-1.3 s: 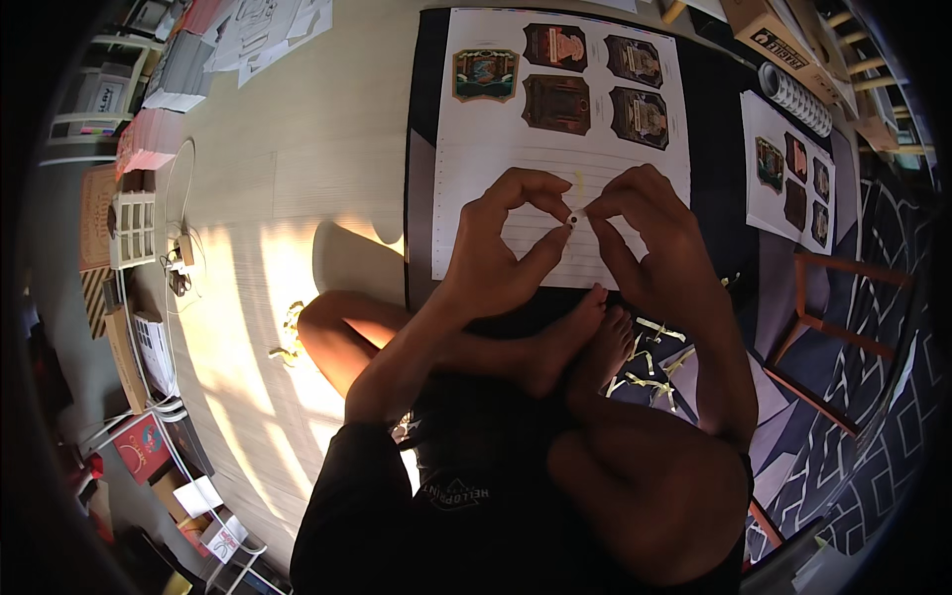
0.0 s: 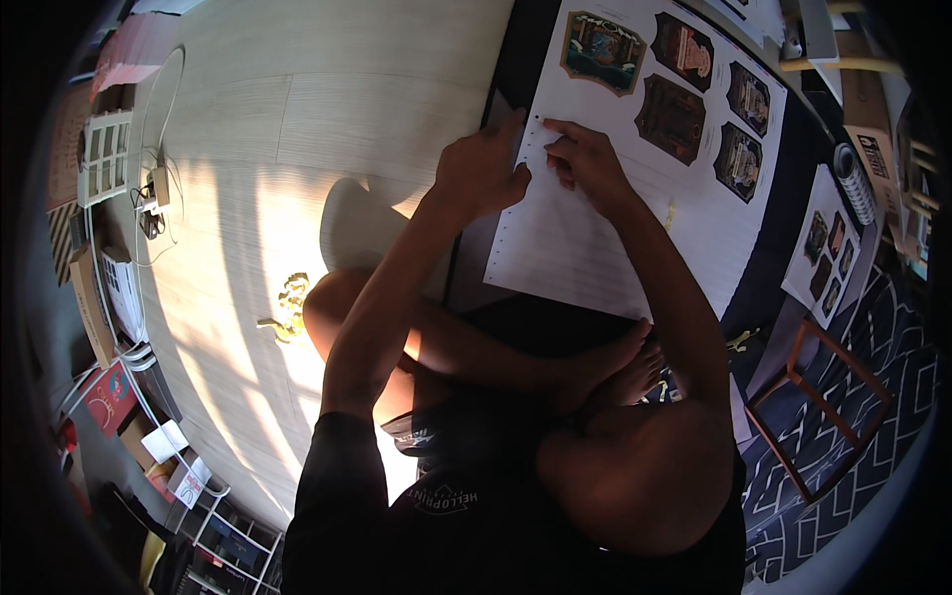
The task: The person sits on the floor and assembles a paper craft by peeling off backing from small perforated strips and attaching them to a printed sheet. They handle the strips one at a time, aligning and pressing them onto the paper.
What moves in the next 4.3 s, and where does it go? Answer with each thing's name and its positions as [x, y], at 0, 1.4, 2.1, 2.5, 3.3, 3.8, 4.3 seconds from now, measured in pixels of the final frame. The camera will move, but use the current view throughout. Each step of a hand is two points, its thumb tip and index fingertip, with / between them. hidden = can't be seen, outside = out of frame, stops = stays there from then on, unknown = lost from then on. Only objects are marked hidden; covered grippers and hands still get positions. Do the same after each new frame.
white sticker strip with black dots: hidden hidden [535, 227] [561, 246] [583, 256] [596, 266] [646, 292]
left hand: [517, 170]/[514, 113] [493, 181]/[493, 123] [516, 225]/[504, 160] [543, 250]/[533, 184] [560, 267]/[554, 205] [552, 276]/[582, 250] [505, 189]/[512, 156]
right hand: [552, 148]/[543, 128] [538, 151]/[537, 120] [573, 208]/[564, 191] [573, 256]/[561, 248] [585, 264]/[577, 263] [614, 284]/[610, 282] [673, 322]/[678, 317]

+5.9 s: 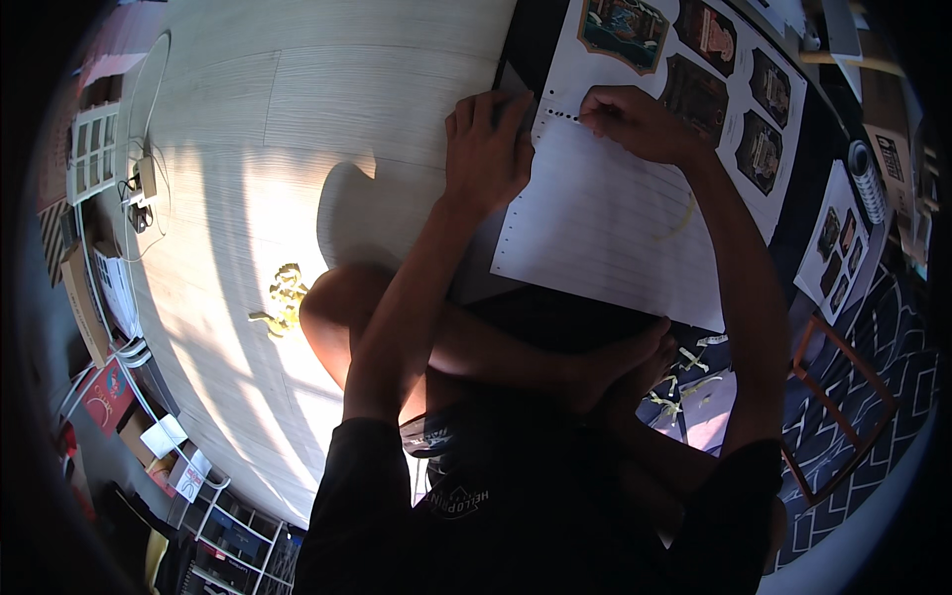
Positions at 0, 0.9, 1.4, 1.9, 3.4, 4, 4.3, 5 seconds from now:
white sticker strip with black dots: [565, 115] [566, 114] [568, 115] [558, 125] [552, 123] [540, 140] [537, 142] [559, 126]
left hand: [521, 139]/[529, 97] [526, 141]/[546, 108] [522, 138]/[538, 100] [523, 153]/[544, 118] [522, 167]/[541, 131] [512, 186]/[533, 142] stops
right hand: [590, 121]/[591, 125] [581, 118]/[584, 120] [580, 120]/[587, 126] [570, 129]/[576, 130] [565, 128]/[570, 129] [555, 153]/[550, 156] stops

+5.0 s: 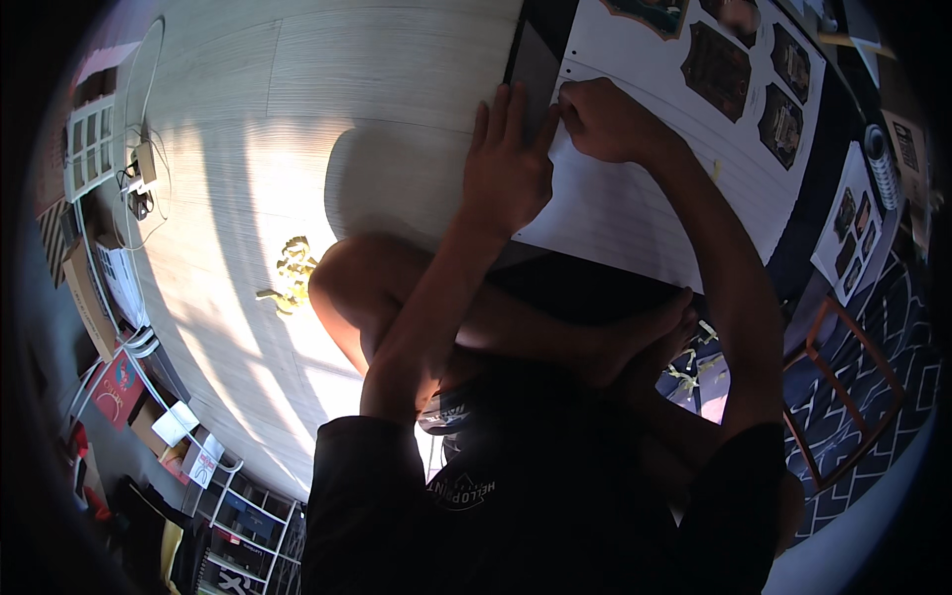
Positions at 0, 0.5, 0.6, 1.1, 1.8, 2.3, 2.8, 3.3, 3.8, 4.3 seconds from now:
white sticker strip with black dots: [579, 89] [596, 77] [594, 76] [587, 71] [586, 112] [566, 117] [601, 112] [599, 141] [584, 157] [579, 157]
left hand: [538, 152]/[555, 109] [544, 128]/[558, 85] [544, 125]/[561, 81] [546, 123]/[565, 83] [519, 127]/[512, 89] [532, 130]/[515, 90] [540, 125]/[513, 87] [564, 129]/[546, 100] [565, 156]/[579, 163] [559, 158]/[567, 159]
right hand: [572, 114]/[574, 119] [581, 92]/[593, 58] [581, 90]/[592, 59] [575, 87]/[583, 55] [579, 127]/[579, 98] [561, 130]/[560, 104] [574, 133]/[587, 97] [604, 158]/[599, 139] [591, 177]/[581, 153] [583, 182]/[578, 150]

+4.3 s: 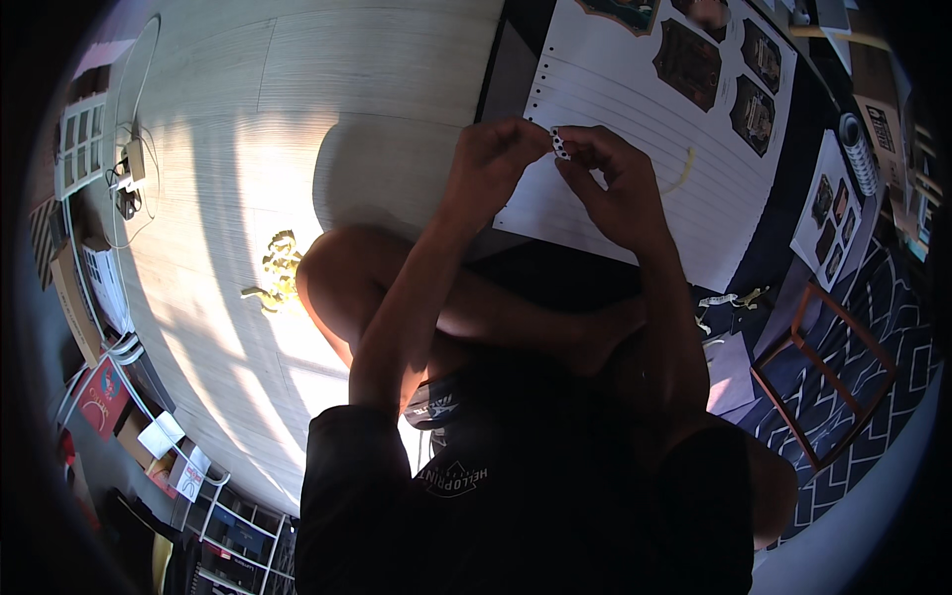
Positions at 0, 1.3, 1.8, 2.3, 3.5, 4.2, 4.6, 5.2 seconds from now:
white sticker strip with black dots: [558, 143] [554, 125] [564, 138] [555, 147] [544, 146] [534, 157] stops
left hand: [539, 144]/[546, 146] [533, 124]/[535, 122] [535, 139]/[540, 120] [494, 167]/[493, 132] [504, 176]/[520, 131] [499, 190]/[525, 148] stops
right hand: [562, 166]/[557, 136] [569, 142]/[565, 142] [583, 156]/[579, 157] [569, 156]/[567, 160] [559, 159]/[558, 157] [545, 169]/[544, 164] stops

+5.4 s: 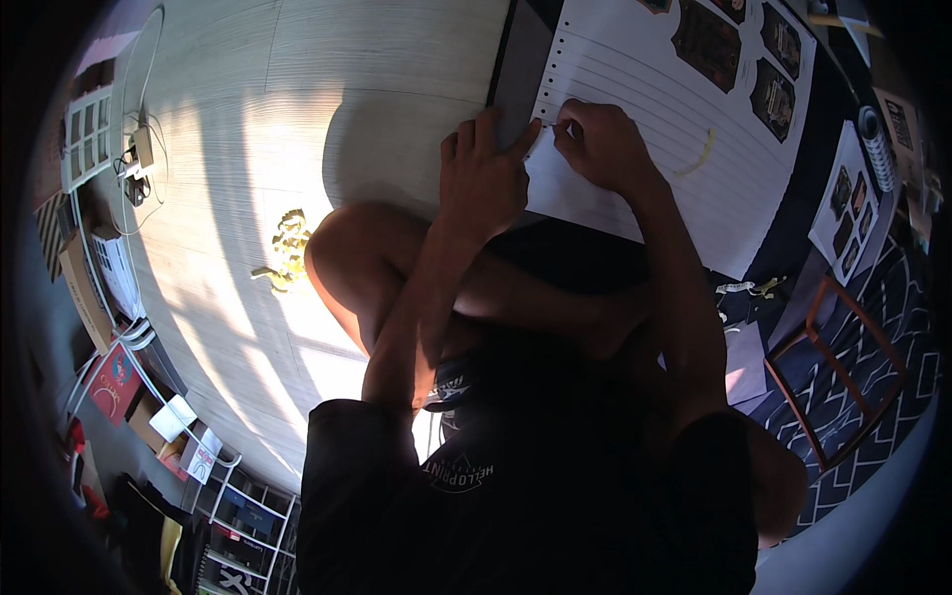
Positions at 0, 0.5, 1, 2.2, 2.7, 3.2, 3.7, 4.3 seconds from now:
white sticker strip with black dots: [549, 125] [545, 143] [542, 143] [532, 154] [532, 151] [526, 145] stops
left hand: [514, 165]/[537, 126] [509, 174]/[522, 122] [510, 184]/[535, 139] [521, 160]/[519, 139] [521, 158]/[506, 126] [520, 156]/[495, 124] stops
right hand: [565, 131]/[568, 128] [559, 149]/[560, 147] [556, 151]/[556, 149] [542, 176]/[536, 161] [550, 178]/[536, 159] [545, 183]/[528, 144] [546, 172]/[538, 139] [545, 176]/[534, 147]

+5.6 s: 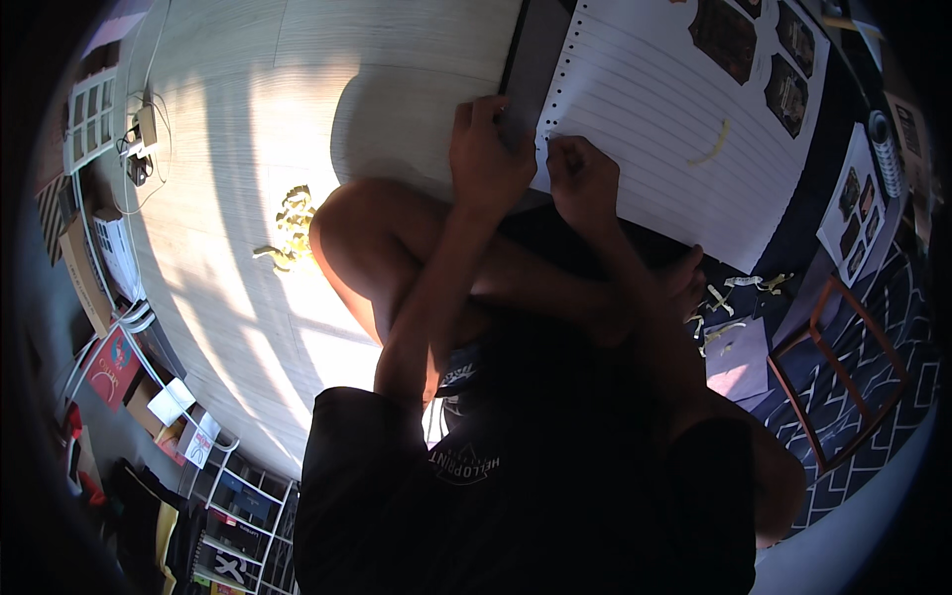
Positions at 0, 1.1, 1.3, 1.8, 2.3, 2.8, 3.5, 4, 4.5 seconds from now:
small white sticker with black dot: hidden hidden hidden [480, 91] [536, 122] [552, 135] [541, 141] [546, 146] [550, 121]
left hand: [525, 135]/[502, 99] [538, 135]/[496, 93] [538, 135]/[497, 92] [525, 115]/[478, 77] [519, 128]/[506, 89] [526, 137]/[506, 99] [525, 147]/[501, 122] [526, 147]/[501, 120] [540, 154]/[518, 114]
right hand: [550, 151]/[551, 148] [547, 144]/[547, 147] [546, 144]/[548, 146] [581, 135]/[584, 131] [555, 131]/[554, 130] [559, 144]/[560, 140] [546, 161]/[549, 149] [550, 156]/[555, 146] [555, 123]/[562, 124]

